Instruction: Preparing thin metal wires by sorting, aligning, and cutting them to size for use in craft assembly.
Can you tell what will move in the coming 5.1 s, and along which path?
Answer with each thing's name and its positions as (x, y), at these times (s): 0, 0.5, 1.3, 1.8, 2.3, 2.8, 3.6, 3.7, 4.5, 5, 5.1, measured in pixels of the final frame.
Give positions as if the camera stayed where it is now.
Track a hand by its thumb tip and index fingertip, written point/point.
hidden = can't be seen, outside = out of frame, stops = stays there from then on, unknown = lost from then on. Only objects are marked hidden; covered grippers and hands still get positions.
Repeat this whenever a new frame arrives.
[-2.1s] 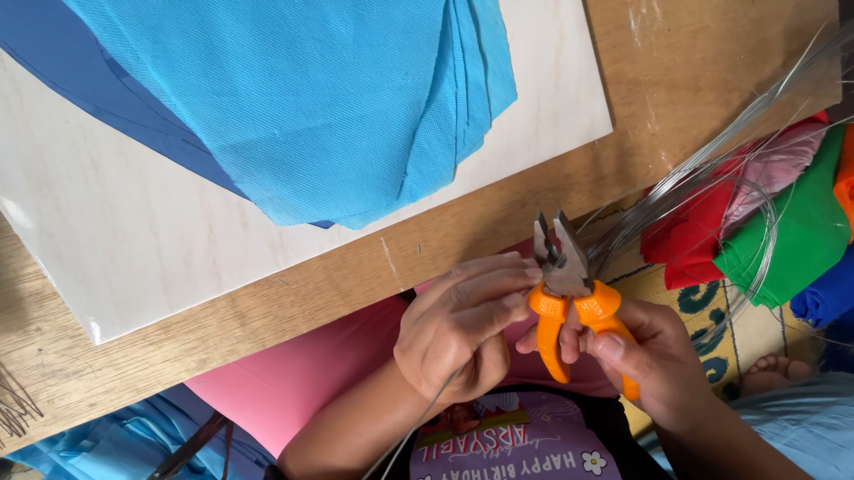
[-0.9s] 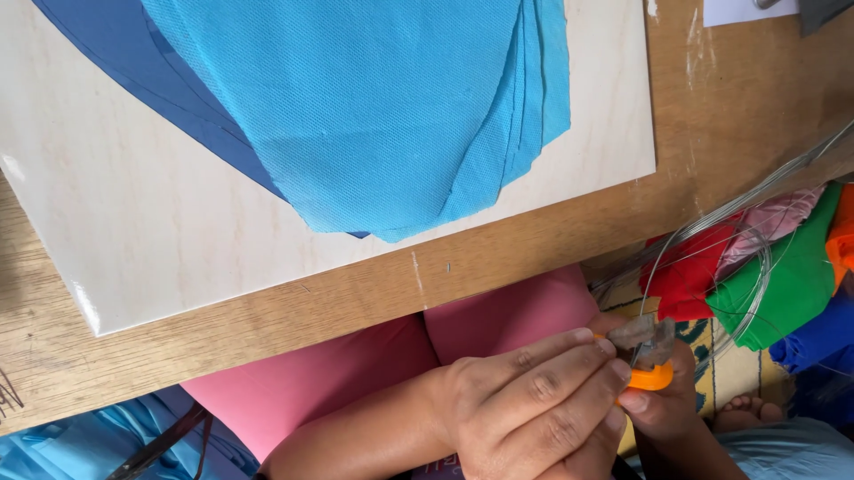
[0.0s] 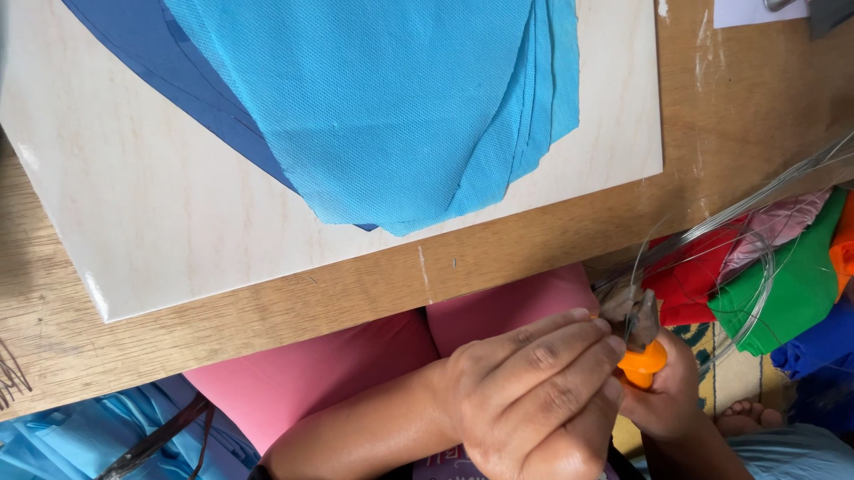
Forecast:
orange-handled pliers: (642, 347) (598, 309) (664, 317) (608, 328) outside (739, 12) (747, 21) stops
thin metal wire piece: hidden outside (340, 160) (360, 122) stops
thin metal wire piece: (627, 327) outside (409, 169) (436, 71) stops
thin metal wire piece: hidden hidden hidden hidden hidden hidden (546, 333) (510, 316) (565, 284) (586, 324) (507, 378)
left hand: (614, 405)/(603, 390) (632, 409)/(617, 365) (579, 214)/(580, 215) (666, 296)/(694, 307) (640, 281)/(659, 264) (605, 292)/(621, 284) (376, 284)/(393, 286) (273, 256)/(295, 247) (386, 288)/(440, 272) (300, 281)/(339, 286) (306, 288)/(348, 325)
right hand: (602, 386)/(608, 310) (551, 347)/(554, 335) (613, 359)/(595, 332) (595, 371)/(591, 329) (763, 237)/(815, 184) (751, 38)/outside (642, 346)/(626, 344) (649, 307)/(621, 304) outside outside (702, 464)/(673, 455)

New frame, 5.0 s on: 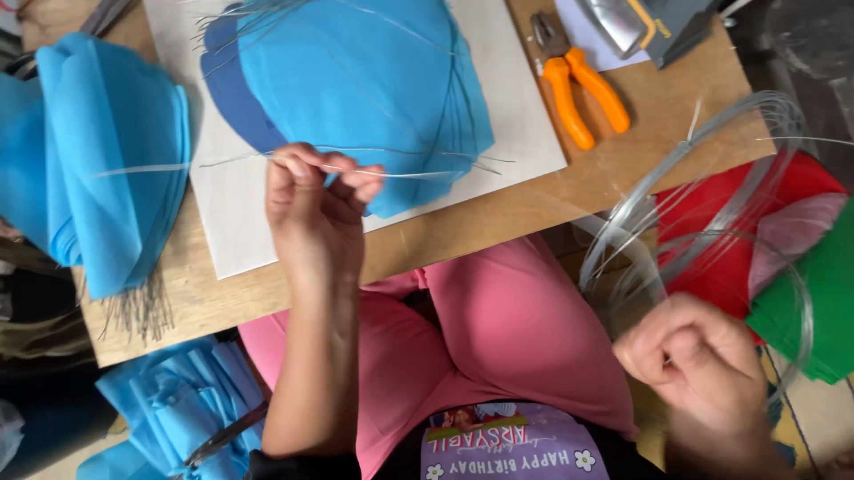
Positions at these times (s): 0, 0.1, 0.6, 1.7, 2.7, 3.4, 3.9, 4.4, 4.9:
thin metal wire piece: (360, 149) (360, 149) (360, 149) (360, 149) (385, 134) (415, 148) (466, 236) stops
thin metal wire piece: (414, 175) (420, 250) (442, 212) (406, 221) (614, 125) (487, 205) (465, 228) stops
left hand: (299, 158)/(314, 165) (300, 160)/(316, 177) (399, 175)/(423, 188) (387, 207)/(409, 220) (344, 135)/(349, 149) (430, 172)/(431, 165) (423, 179)/(427, 167) stops
right hand: (660, 354)/(618, 355) (619, 360)/(607, 366) (559, 310)/(539, 297) (496, 282)/(490, 291) (592, 189)/(590, 180) (511, 254)/(506, 251) (502, 270)/(493, 266) stops

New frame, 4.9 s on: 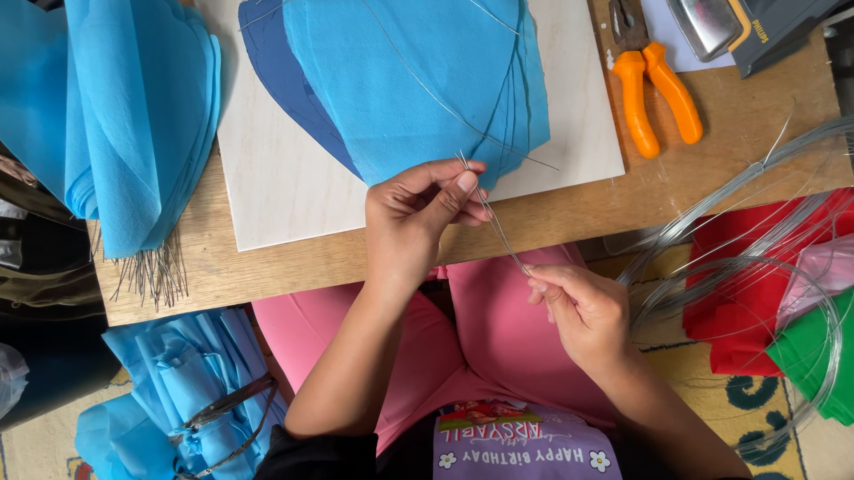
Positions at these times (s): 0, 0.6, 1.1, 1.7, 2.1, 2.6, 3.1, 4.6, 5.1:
thin metal wire piece: (504, 237) (501, 237) (501, 237) (501, 230) (488, 212) (498, 221) (505, 225) (347, 205) (381, 229)
thin metal wire piece: (507, 237) (503, 237) (504, 237) (503, 231) (490, 212) (500, 223) (506, 227) (345, 197) (378, 228)
left hand: (473, 177)/(481, 169) (468, 175)/(475, 171) (471, 177)/(478, 172) (469, 178)/(474, 173) (473, 178)/(479, 177) (472, 181)/(481, 181) (460, 186)/(462, 181) (534, 228)/(532, 229) (533, 228)/(531, 230)
right hand: (538, 277)/(526, 273) (536, 271)/(523, 266) (537, 272)/(524, 269) (529, 267)/(523, 246) (516, 246)/(501, 224) (522, 245)/(510, 236) (537, 243)/(524, 246) (574, 223)/(559, 233) (564, 225)/(554, 219)

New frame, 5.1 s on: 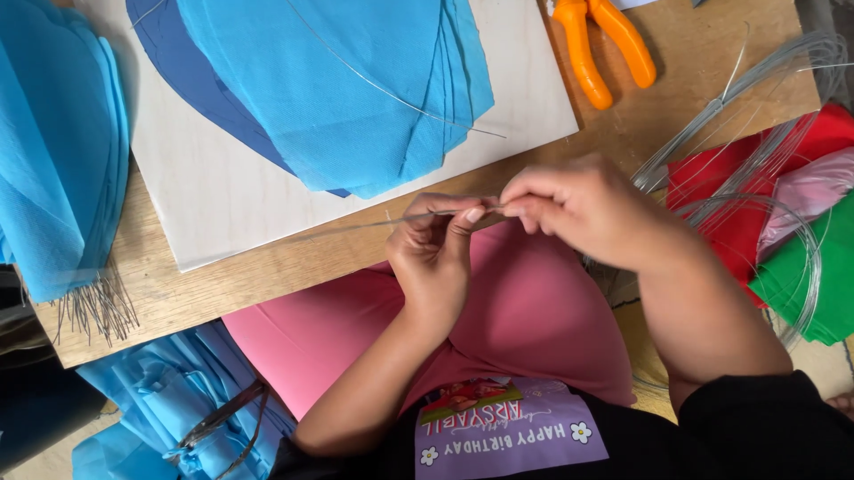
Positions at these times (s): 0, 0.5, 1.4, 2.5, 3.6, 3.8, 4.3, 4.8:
orange-handled pliers: (587, 13) (586, 25) (525, 290) (516, 274) (516, 259) (520, 264) (520, 263) (542, 261)
thin metal wire piece: (314, 232) (258, 229) (295, 248) (357, 276) (368, 275) (370, 275) (382, 309) (431, 330)
thin metal wire piece: (314, 229) (259, 227) (296, 251) (360, 284) (370, 290) (372, 293) (380, 342) (434, 337)
left hand: (482, 205)/(481, 207) (447, 202)/(450, 203) (452, 200)/(452, 202) (452, 235)/(473, 237) (463, 232)/(481, 234) (464, 231)/(480, 234) (479, 231)/(497, 234) (503, 259)/(521, 245)
right hand: (515, 197)/(504, 192) (598, 54)/(614, 41) (538, 323)/(564, 366) (532, 315)/(525, 348) (526, 305)/(528, 341) (529, 310)/(540, 340) (508, 306)/(498, 292) (523, 283)/(526, 273)

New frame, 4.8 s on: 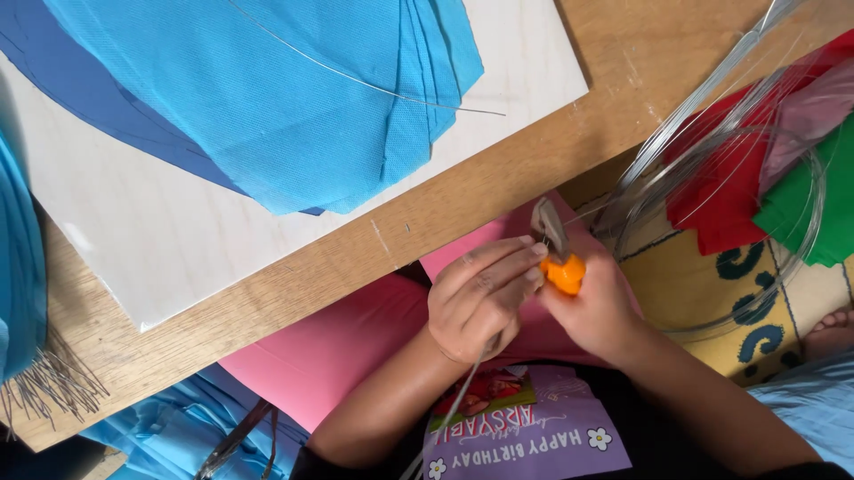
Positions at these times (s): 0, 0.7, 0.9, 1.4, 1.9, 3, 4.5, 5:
orange-handled pliers: (560, 264) (583, 293) (582, 311) (614, 360) outside outside stops
thin metal wire piece: (456, 403) (317, 127) stops
thin metal wire piece: (459, 403) (311, 113) stops
long metal wire strand: hidden hidden hidden hidden (561, 331) (511, 246) (458, 222) (467, 236)
left hand: (530, 296)/(546, 271) (546, 248)/(561, 215) (583, 266)/(608, 265) (543, 287)/(565, 277) (367, 261)/(394, 254) (328, 229)/(357, 235) (612, 256)/(607, 253) (608, 253)/(598, 251)
right hand: (536, 281)/(538, 269) (551, 328)/(552, 325) (552, 349)/(548, 338) (613, 397)/(622, 322) outside (604, 242)/(601, 267) (623, 259)/(606, 276) (637, 289)/(627, 282)

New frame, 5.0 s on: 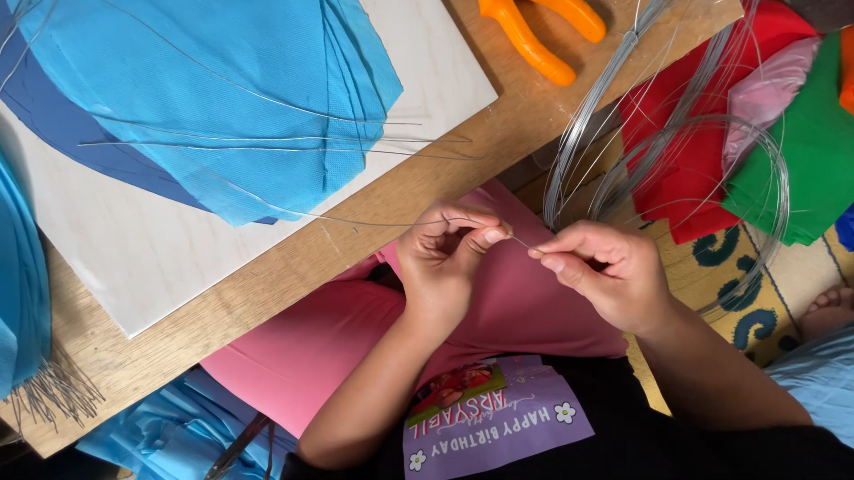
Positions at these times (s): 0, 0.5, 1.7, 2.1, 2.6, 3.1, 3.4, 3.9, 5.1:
long metal wire strand: (387, 224) (528, 240) (396, 204) (463, 233) (403, 202) (422, 229) (409, 233) (452, 252) (575, 112)
left hand: (504, 227)/(497, 227) (527, 235)/(521, 224) (481, 221)/(480, 218) (493, 238)/(492, 234) (441, 216)/(439, 212) (440, 241)/(439, 233) (452, 256)/(441, 247) (439, 240)/(430, 236) (79, 1)/(141, 24)
right hand: (543, 260)/(533, 254) (539, 248)/(537, 242) (557, 254)/(543, 258) (521, 250)/(493, 236) (537, 262)/(515, 251) (516, 266)/(504, 286) (484, 260)/(468, 280) (477, 264)/(466, 284) (588, 195)/(566, 199)

